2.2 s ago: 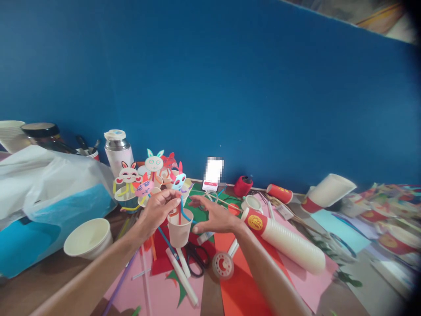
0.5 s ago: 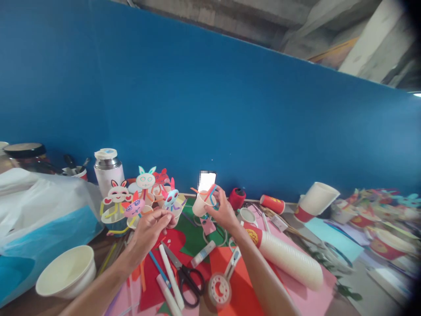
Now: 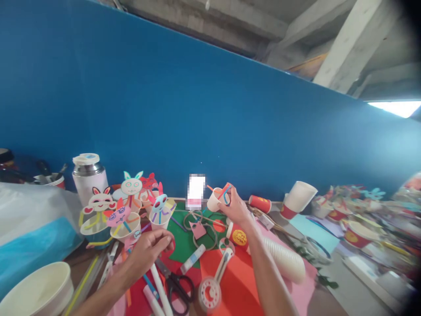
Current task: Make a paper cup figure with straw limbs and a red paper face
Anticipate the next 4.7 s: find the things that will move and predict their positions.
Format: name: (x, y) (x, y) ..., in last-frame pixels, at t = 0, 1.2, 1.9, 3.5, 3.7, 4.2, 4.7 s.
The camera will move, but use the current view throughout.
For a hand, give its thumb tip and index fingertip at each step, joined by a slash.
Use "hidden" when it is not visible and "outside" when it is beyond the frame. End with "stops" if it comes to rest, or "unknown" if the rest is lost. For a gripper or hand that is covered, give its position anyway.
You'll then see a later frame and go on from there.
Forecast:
white paper cup with blue and orange straws: (216, 200) (168, 240) stops
left hand: (172, 236)/(173, 248) (168, 286)/outside (191, 272)/(193, 280) (189, 268)/(191, 281) stops
right hand: (221, 203)/(226, 185) (176, 252)/(172, 220) (217, 221)/(220, 216) (219, 224)/(219, 219) (219, 225)/(219, 221) (218, 224)/(220, 222) (218, 222)/(219, 217)

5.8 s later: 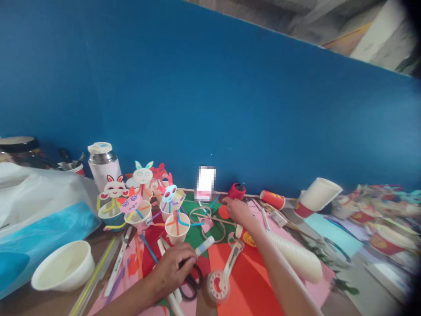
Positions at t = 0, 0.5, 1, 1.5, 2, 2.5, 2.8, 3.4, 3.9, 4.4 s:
red paper circle: (224, 212) (220, 207) (197, 249) (187, 257) (188, 276) (184, 290) (187, 288) (180, 285) (179, 279) (178, 276)
short cut-down paper cup: (244, 213) (244, 213) (244, 213) (244, 213) (239, 213) (234, 208) (218, 218) (244, 204) (240, 212) (247, 213)
left hand: (196, 257)/(197, 268) (195, 259)/(198, 269) (189, 254)/(195, 251) (186, 251)/(191, 245) (185, 270)/(197, 267) (181, 285)/(203, 290) (181, 286)/(198, 299) (182, 280)/(199, 284) (183, 272)/(195, 277) (182, 267)/(193, 272)
right hand: (229, 206)/(224, 201) (227, 204)/(221, 200) (202, 242)/(198, 240) (214, 221)/(209, 223) (237, 214)/(243, 206) (233, 211)/(236, 198) (217, 222)/(220, 201) (242, 205)/(247, 197) (238, 213)/(242, 205) (246, 215)/(251, 209)

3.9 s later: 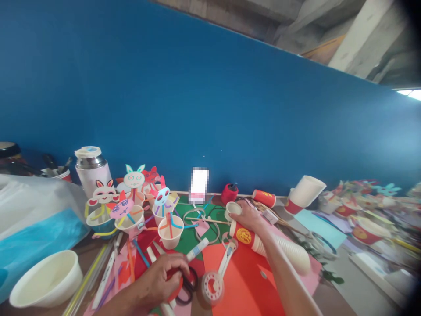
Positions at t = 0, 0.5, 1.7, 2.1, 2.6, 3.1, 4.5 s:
red paper circle: (173, 284) (171, 281) (175, 268) (176, 262) (181, 260) (169, 277) (176, 253)
left hand: (177, 276)/(189, 280) (176, 271)/(187, 275) (182, 258)/(189, 247) (181, 255)/(186, 250) (183, 252)/(191, 245) (171, 267)/(179, 269) (158, 259)/(166, 247)
right hand: (231, 213)/(235, 205) (239, 215)/(243, 208) (187, 262)/(185, 263) (190, 256)/(187, 260) (193, 254)/(193, 258) (182, 271)/(182, 277) (188, 248)/(189, 258)

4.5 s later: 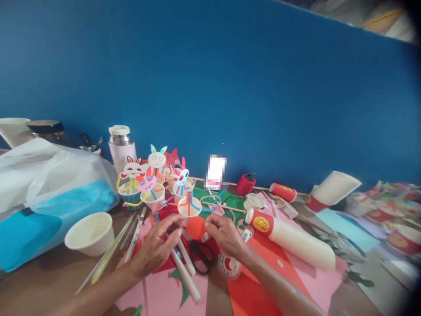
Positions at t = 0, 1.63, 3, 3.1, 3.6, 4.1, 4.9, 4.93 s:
red paper circle: (195, 228) (197, 235) (177, 220) (176, 221) (182, 227) (194, 253) (190, 250) (190, 250)
black-handled scissors: (199, 253) (199, 253) (198, 257) (195, 259) (175, 276) (174, 293) stops
thick white marker: (186, 276) (164, 269) (162, 263) (162, 263) (157, 274) (157, 251) stops
slim white marker: (186, 257) (186, 257) (186, 257) (186, 257) (169, 250) (174, 230) stops
thin blue stick: (161, 224) (161, 224) (161, 224) (161, 224) (161, 252) (153, 241) stops
white and blue glue stick: (215, 229) (215, 229) (215, 229) (215, 229) (215, 229) (219, 232) (226, 238) (227, 238)
white utility knife: (245, 236) (245, 236) (245, 236) (245, 236) (245, 236) (243, 243) (239, 258) (239, 258)
left hand: (180, 229)/(187, 221) (172, 248)/(172, 259) (178, 215)/(181, 208) (180, 217)/(181, 209) (183, 223)/(186, 212) (193, 250)/(195, 246) (188, 247)/(196, 236) (188, 247)/(196, 238)
right hand: (207, 225)/(208, 235) (207, 230)/(209, 238) (197, 260)/(197, 247) (195, 263)/(196, 248) (174, 277)/(178, 260) (214, 263)/(213, 245) (226, 234)/(224, 235) (226, 234)/(224, 236)

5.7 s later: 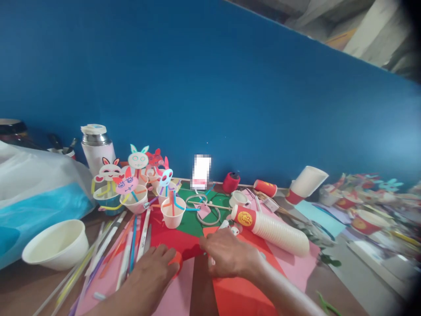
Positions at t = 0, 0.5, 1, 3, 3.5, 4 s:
red paper circle: (176, 262) (184, 272) (183, 266) stops
tape roll with red and white label: (213, 262) (208, 215) (206, 216) (210, 220) stops
left hand: (173, 273)/(178, 278) (173, 306)/(184, 288) outside/(189, 286) unknown
right hand: (212, 271)/(207, 253) (215, 218)/(206, 205) (213, 222)/(200, 205) (155, 258)/(150, 262) (160, 255)/(153, 261) (177, 256)/(171, 255)

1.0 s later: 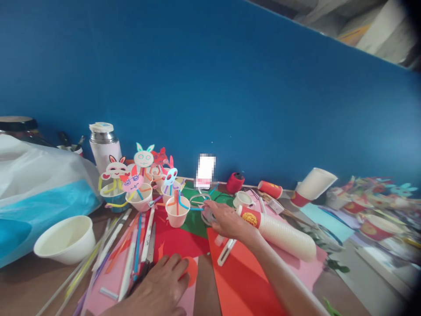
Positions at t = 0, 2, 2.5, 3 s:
right hand: (218, 222)/(204, 204) (160, 256)/(155, 259) (165, 253)/(159, 258) (182, 255)/(176, 254)

